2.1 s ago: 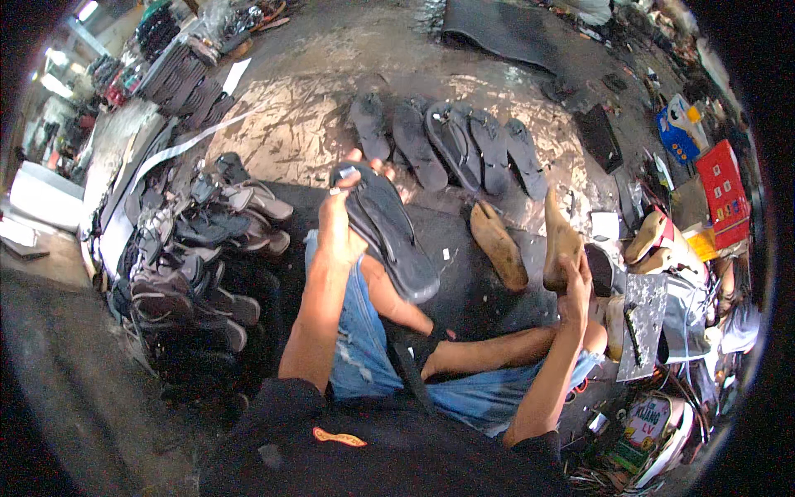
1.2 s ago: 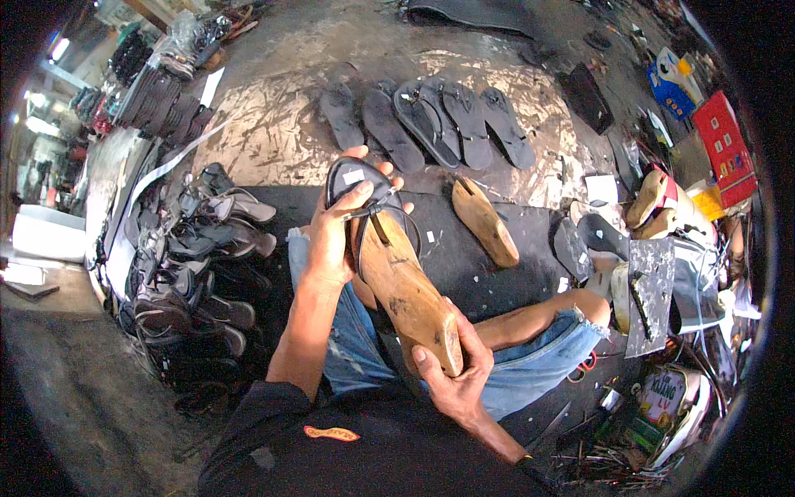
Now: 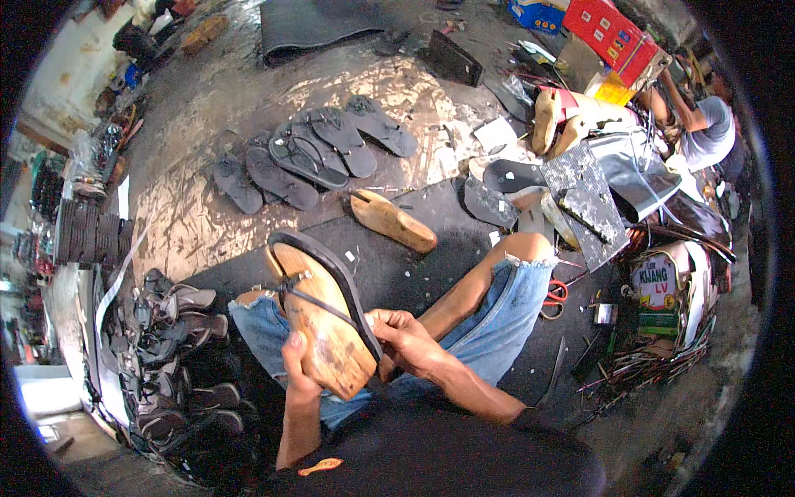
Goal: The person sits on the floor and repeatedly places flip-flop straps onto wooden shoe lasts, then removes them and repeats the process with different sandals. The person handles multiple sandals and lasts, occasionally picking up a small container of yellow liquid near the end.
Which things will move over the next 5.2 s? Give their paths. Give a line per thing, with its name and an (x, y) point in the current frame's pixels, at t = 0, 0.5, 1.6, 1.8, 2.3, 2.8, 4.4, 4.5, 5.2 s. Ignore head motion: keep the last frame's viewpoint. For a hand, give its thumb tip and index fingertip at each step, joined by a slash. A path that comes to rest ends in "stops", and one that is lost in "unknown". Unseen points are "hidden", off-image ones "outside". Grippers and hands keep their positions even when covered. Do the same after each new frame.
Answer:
black flip-flop: (333, 298) (347, 264) (336, 233) (311, 243) (353, 279) (128, 388) (156, 343) stops
wooden shoe last: (323, 323) (358, 285) (362, 273) (433, 251) (444, 199) (444, 199) (444, 199) (444, 199) (453, 201)
black flip-flop with bow: (381, 125) (381, 125) (381, 125) (381, 125) (381, 125) (394, 122) (330, 290) (340, 292) (309, 279)
left hand: (291, 336)/(314, 308) (360, 297)/(341, 273) (312, 265)/(361, 251) (291, 260)/(344, 252) (368, 334)/(362, 316) (149, 386)/(154, 381) (352, 332)/(360, 322) (351, 333)/(359, 320) (294, 262)/(279, 238)
right hand: (367, 319)/(359, 331) (382, 330)/(398, 283) (364, 345)/(401, 254) (429, 282)/(444, 219) (344, 233)/(343, 230) (423, 136)/(430, 126) (360, 281)/(361, 257) (367, 263)/(368, 243) (455, 211)/(479, 178)

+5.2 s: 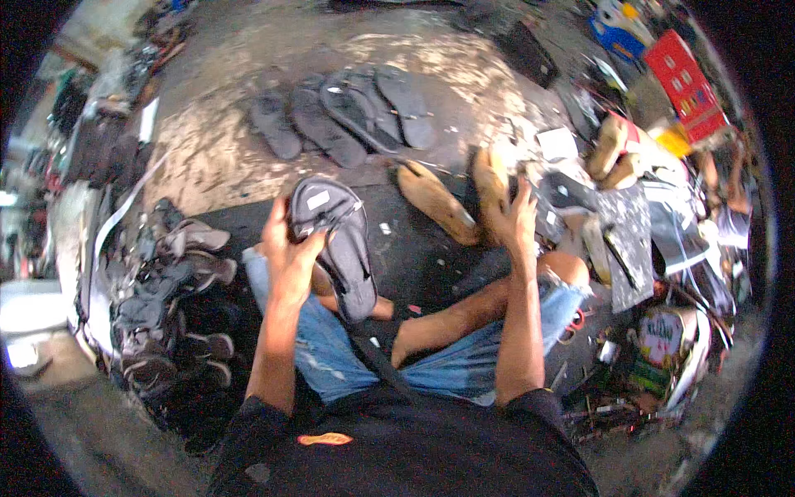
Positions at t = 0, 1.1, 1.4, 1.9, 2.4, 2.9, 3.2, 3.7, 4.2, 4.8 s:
wooden shoe last: (493, 193) (362, 272) (428, 280) (416, 285) (354, 298) (374, 315) (389, 260) (425, 275) (384, 243) (492, 178)
black flip-flop with bow: (335, 246) (341, 263) (383, 263) (376, 272) (363, 278) (394, 293) (391, 234) (381, 268) (367, 236) (385, 252)
left hand: (323, 225)/(310, 194) (283, 217)/(313, 189) (281, 221)/(334, 184) (353, 236)/(359, 201) (320, 290)/(356, 277) (349, 360)/(380, 299) (391, 272)/(374, 236) (375, 333)/(378, 305) (343, 259)/(397, 246) (344, 311)/(422, 303)
right hand: (493, 204)/(525, 178) (384, 334)/(403, 285) (454, 277)/(395, 279) (439, 286)/(377, 288) (437, 298)/(417, 296) (394, 328)/(384, 341) (417, 296)/(410, 276) (432, 373)/(422, 288) (384, 323)/(437, 239) (393, 196)/(376, 169)

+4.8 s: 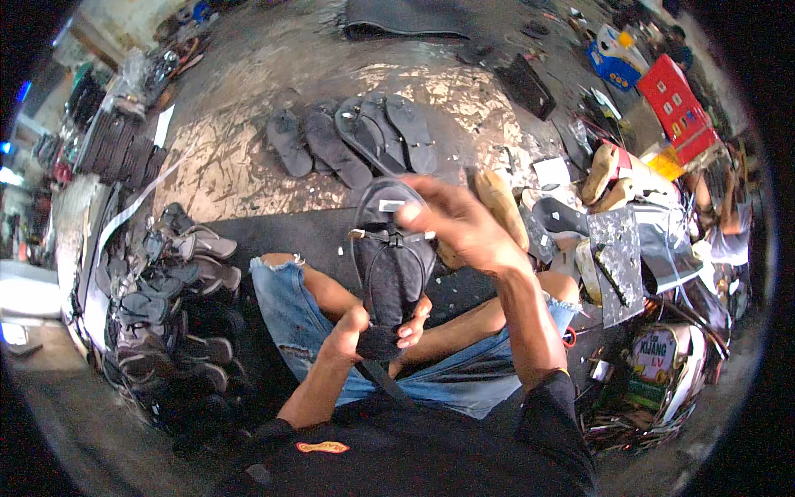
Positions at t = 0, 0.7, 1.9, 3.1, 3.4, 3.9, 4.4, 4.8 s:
wooden shoe last: (450, 255) (450, 255) (450, 255) (430, 234) (382, 290) (381, 273) (374, 280) (369, 286)
black flip-flop with bow: (393, 265) (120, 341) hidden hidden hidden hidden hidden hidden
black flip-flop with bow: (366, 138) (386, 125) (369, 288) (318, 236) (295, 225) (352, 279) (394, 282) (391, 290)
left hand: (351, 313)/(422, 315) (120, 349)/(130, 352) (361, 306)/(384, 294) (292, 212)/(302, 181) (274, 208)/(283, 171) (306, 219)/(347, 210) (344, 242)/(352, 199) (364, 233)/(363, 208)
right hand: (405, 211)/(389, 188) (421, 139)/(428, 130) (394, 292)/(399, 283) (435, 245)/(440, 225) (426, 342)/(417, 296) (411, 309)/(405, 281) (443, 302)/(397, 301) (442, 304)/(394, 311)

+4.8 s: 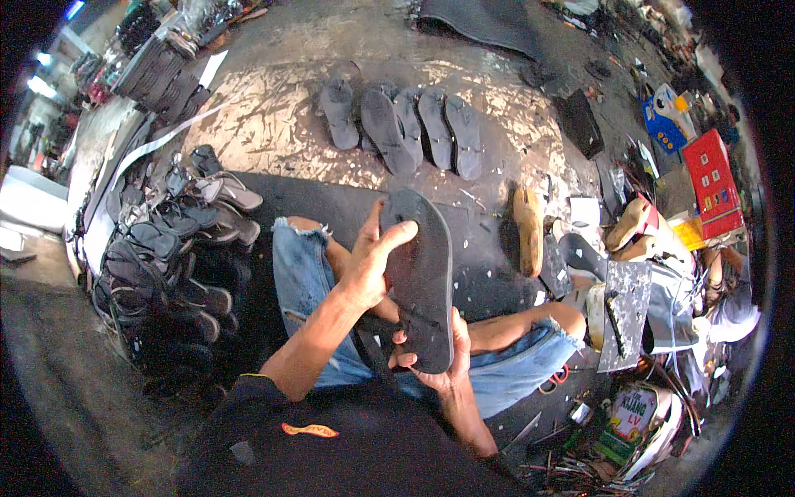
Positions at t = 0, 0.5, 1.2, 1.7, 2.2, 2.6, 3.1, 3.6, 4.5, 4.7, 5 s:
wooden shoe last: (396, 271) (387, 276) (445, 293) (458, 295) (439, 252) (423, 285) (479, 222) stops
black flip-flop with bow: (420, 280) (398, 250) (447, 268) (428, 278) (424, 234) (376, 197) (390, 240) (362, 251) hidden hidden hidden
pink flip-flop with dark sole: (465, 137) (465, 137) (465, 137) (465, 137) (465, 137) (465, 137) (465, 137) (465, 137) (493, 124) (356, 235) (441, 272)
left hand: (409, 216)/(411, 193) (365, 262)/(397, 266) (438, 323)/(414, 271) (407, 294)/(414, 299) (389, 277)/(407, 255) (333, 214)/(339, 202) (355, 266)/(355, 255) (337, 294)/(329, 272) (166, 212)/(165, 200) (336, 254)/(317, 204) (411, 294)/(440, 284)
right hand: (461, 307)/(413, 302) (446, 330)/(428, 297) (421, 322)/(407, 314) (445, 350)/(431, 315) (408, 320)/(469, 249) (416, 317)/(471, 276) (430, 215)/(427, 202) (405, 229)/(410, 219) (541, 179)/(538, 172) (428, 262)/(429, 239) (495, 243)/(489, 232)

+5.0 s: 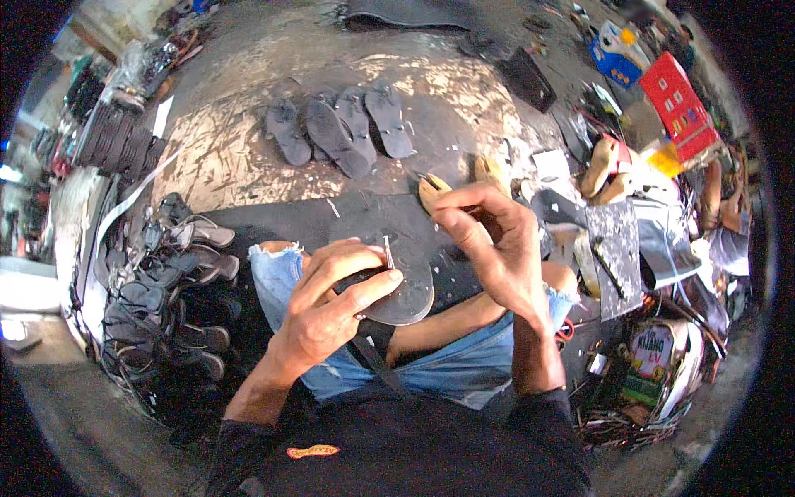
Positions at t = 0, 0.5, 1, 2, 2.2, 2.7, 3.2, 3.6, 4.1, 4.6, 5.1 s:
wooden shoe last: (436, 195) (436, 195) (436, 195) (362, 281) (359, 265) (358, 290) (401, 297) (407, 257) (369, 261) (381, 287) (408, 243)
pink flip-flop with dark sole: (388, 263) (385, 287) (351, 262) (328, 238) (343, 250) (370, 267) (414, 271) (401, 234) (361, 241) (312, 201) (352, 239)
left hand: (374, 291)/(395, 275) (374, 313)/(390, 303) (344, 270)/(339, 243) (308, 202)/(311, 174) (305, 207)/(328, 179) (316, 280)/(364, 276) (374, 325)/(384, 273) (384, 268)/(368, 245) (404, 340)/(413, 301) (287, 238)/(286, 221) (326, 299)/(321, 273)
right hand: (444, 221)/(438, 212) (386, 281)/(387, 276) (429, 207)/(434, 196) (383, 328)/(397, 282) (375, 316)/(393, 268) (419, 278)/(403, 292) (394, 326)/(380, 329) (374, 339)/(420, 264) (371, 348)/(408, 250) (385, 335)/(424, 271) (364, 192)/(367, 192)

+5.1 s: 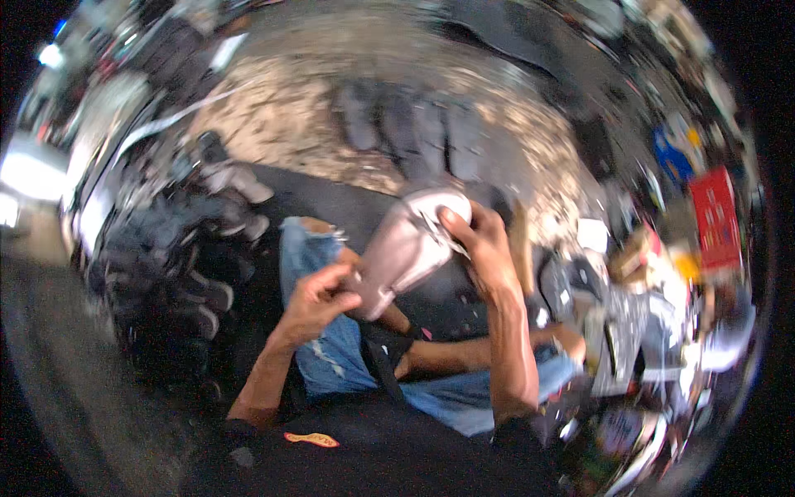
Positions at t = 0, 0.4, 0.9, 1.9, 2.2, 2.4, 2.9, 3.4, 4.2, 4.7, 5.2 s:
wooden shoe last: (520, 248) (520, 248) (520, 248) (520, 248) (520, 248) (520, 248) (532, 244) (463, 318) (410, 282) (399, 318) (473, 298)
wooden shoe last: (458, 274) (484, 250) stops
pink flip-flop with dark sole: (407, 251) (144, 137) (163, 168) hidden hidden hidden hidden hidden hidden hidden hidden
pink flip-flop with dark sole: (463, 139) (481, 144) (539, 150) (485, 354) (481, 349) (475, 357) (409, 238) (373, 218) (424, 266) (437, 309) (488, 277)
left hand: (358, 301)/(359, 271) (150, 177)/(145, 177) (158, 155)/(145, 158) (432, 338)/(459, 338) (425, 343)/(448, 340) (431, 348)/(451, 349) (401, 198)/(404, 159) (359, 167)/(343, 134) (390, 275)/(410, 276) (363, 322)/(408, 311) (464, 317)/(451, 267)
right hand: (443, 212)/(438, 210) (480, 189)/(494, 162) (565, 194)/(567, 188) (467, 309)/(452, 299) (451, 308)/(448, 309) (437, 320)/(436, 303) (503, 277)/(545, 246) (495, 344)/(472, 326) (395, 342)/(427, 306) (424, 354)/(405, 354) (409, 364)/(456, 307)

